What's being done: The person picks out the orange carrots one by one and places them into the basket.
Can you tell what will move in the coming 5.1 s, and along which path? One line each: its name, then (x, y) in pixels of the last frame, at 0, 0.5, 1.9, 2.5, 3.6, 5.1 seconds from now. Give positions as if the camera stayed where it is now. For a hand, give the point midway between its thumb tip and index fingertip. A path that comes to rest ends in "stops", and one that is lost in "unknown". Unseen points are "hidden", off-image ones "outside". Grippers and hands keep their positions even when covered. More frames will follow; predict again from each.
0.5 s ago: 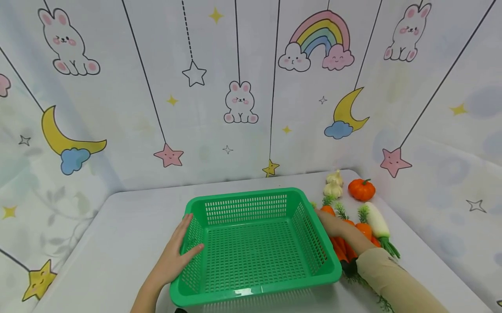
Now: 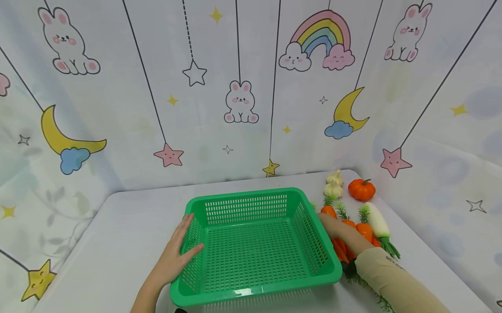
orange carrot with green leaves: hidden hidden (330, 209) (308, 212) (256, 228) (216, 255)

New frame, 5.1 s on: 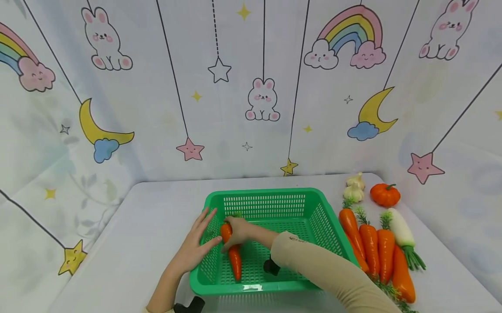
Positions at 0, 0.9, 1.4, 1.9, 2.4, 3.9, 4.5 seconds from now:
orange carrot with green leaves: (233, 250) (222, 253) stops
right hand: (223, 237) (224, 232) (239, 226) (262, 217) (289, 214) (355, 220) (366, 229)

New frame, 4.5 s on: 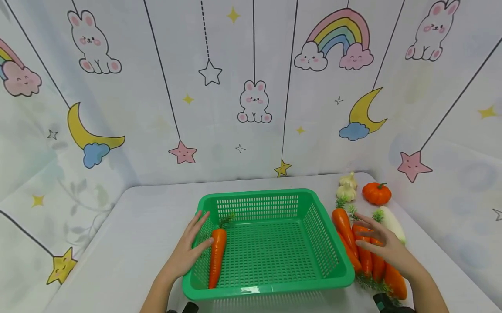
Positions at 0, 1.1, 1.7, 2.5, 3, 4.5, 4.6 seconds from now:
orange carrot with green leaves: (350, 253) (350, 253) (348, 251) (347, 239) (350, 228) (289, 204) (284, 206)
right hand: (358, 228) (340, 246) (333, 247) (347, 236) (353, 224) (290, 205) (284, 207)

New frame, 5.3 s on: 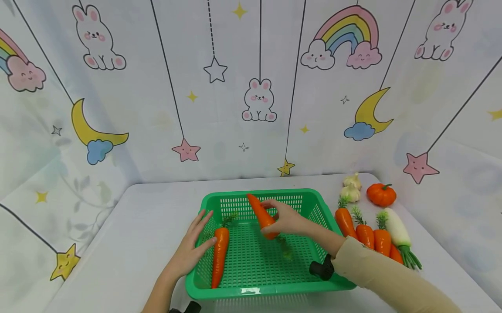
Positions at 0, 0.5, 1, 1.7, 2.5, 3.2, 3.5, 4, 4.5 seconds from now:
orange carrot with green leaves: (264, 218) (252, 230) (248, 244) (237, 254) stops
right hand: (262, 219) (250, 231) (243, 242) (236, 250) (241, 233) (273, 210) (286, 206) (307, 200) (326, 197)

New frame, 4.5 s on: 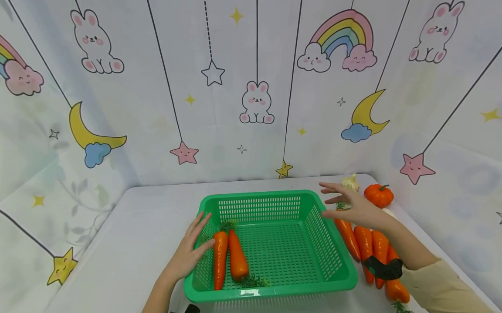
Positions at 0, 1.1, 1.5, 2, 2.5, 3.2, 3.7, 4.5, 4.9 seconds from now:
orange carrot with green leaves: (347, 233) (347, 233) (347, 233) (342, 231) (339, 225) (338, 208) (328, 204) (300, 203) (285, 207)
right hand: (323, 198) (337, 207) (336, 213) (336, 220) (334, 215) (333, 195) (323, 190) (295, 189) (280, 194)

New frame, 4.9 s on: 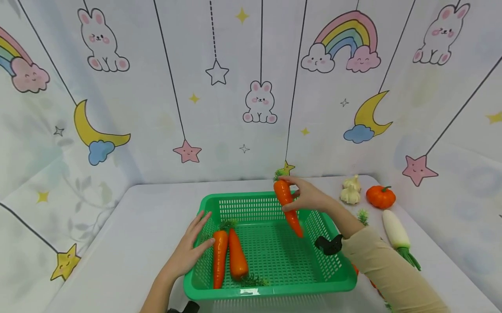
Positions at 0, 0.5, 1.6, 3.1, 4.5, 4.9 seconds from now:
orange carrot with green leaves: (288, 207) (274, 214) (253, 234) (250, 249) stops
right hand: (282, 194) (267, 202) (245, 224) (246, 232) (273, 204) (291, 202)

